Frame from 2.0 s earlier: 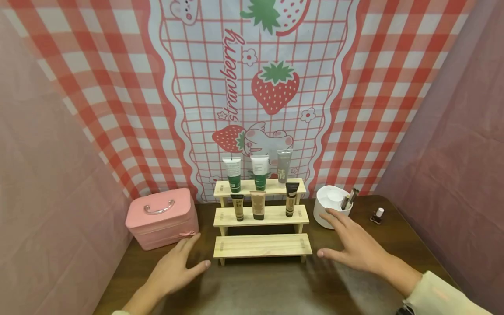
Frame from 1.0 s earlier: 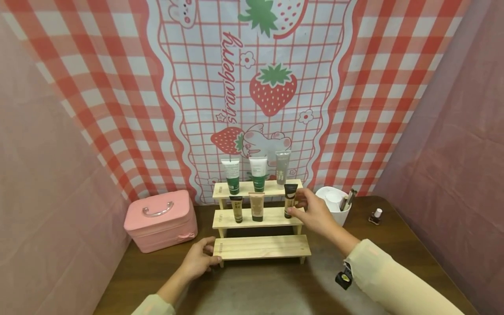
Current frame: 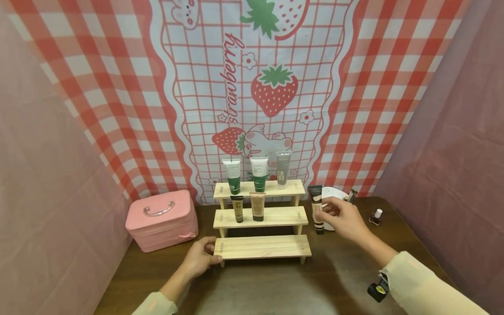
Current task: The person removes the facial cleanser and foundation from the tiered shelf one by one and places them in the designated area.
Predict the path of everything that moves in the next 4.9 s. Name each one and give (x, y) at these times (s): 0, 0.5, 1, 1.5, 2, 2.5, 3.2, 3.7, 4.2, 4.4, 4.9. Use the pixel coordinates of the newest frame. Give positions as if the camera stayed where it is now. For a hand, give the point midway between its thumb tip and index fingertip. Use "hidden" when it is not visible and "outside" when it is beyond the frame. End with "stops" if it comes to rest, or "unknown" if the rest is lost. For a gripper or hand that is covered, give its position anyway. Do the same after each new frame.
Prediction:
slim beige foundation tube with black ends: (317, 210) (333, 245) (332, 256) (329, 255) (322, 248) stops
pinkish beige foundation tube with black cap: (257, 207) (257, 207) (257, 207) (257, 207) (257, 207) (257, 206) (264, 203) (321, 214) (347, 244) (349, 247) (349, 251)
right hand: (316, 209) (334, 243) (331, 253) (330, 246) (286, 206) (260, 208) (266, 206) (324, 214) (350, 244) (351, 249) (351, 251)

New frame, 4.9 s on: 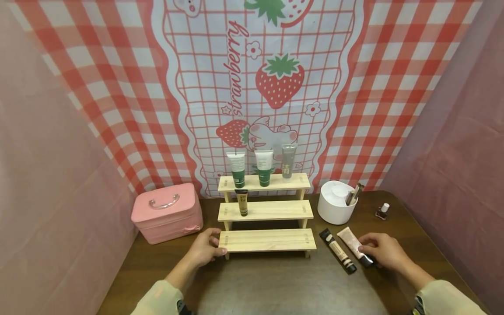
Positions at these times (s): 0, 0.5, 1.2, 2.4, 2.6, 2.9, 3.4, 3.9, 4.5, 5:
small gold foundation tube with black ends: (242, 203) (242, 203) (242, 203) (242, 203) (242, 202) (248, 203) (298, 205) (356, 221) (372, 242) (371, 244)
right hand: (357, 246) (358, 246) (316, 209) (243, 203) (242, 203) (249, 202) (297, 203) (354, 219) (371, 240) (371, 242)

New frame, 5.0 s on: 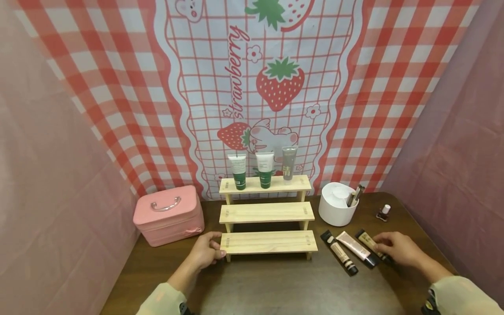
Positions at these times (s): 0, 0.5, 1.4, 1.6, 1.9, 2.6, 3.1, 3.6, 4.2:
silver-grey cleanser tube: (289, 164) (289, 164) (289, 164) (288, 162) (289, 163) (307, 181) (340, 247) (347, 288) (345, 294)
right hand: (372, 244) (367, 229) (296, 169) (290, 168) (288, 167) (308, 185) (340, 249) (347, 288) (343, 293)

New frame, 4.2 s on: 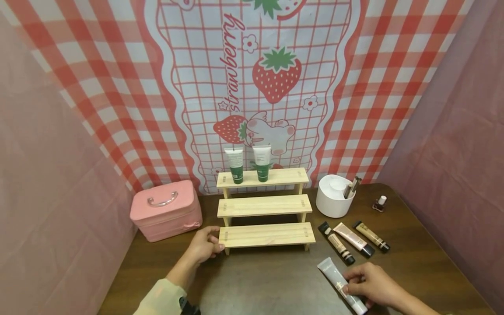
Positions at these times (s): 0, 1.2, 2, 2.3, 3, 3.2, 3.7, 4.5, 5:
white and green cleanser tube: (262, 164) (262, 164) (262, 163) (262, 164) (301, 182) (320, 206) (356, 252) (383, 282) (382, 284)
right hand: (341, 285) (302, 197) (264, 165) (266, 165) (304, 184) (323, 205) (358, 249) (383, 277) (384, 278)

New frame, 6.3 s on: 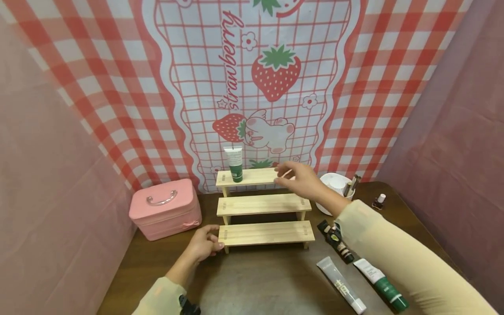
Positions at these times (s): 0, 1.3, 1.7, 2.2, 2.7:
white and green cleanser tube: (235, 164) (235, 164) (242, 162) (291, 179) (359, 218)
right hand: (274, 176) (238, 162) (245, 161) (292, 175) (359, 213)

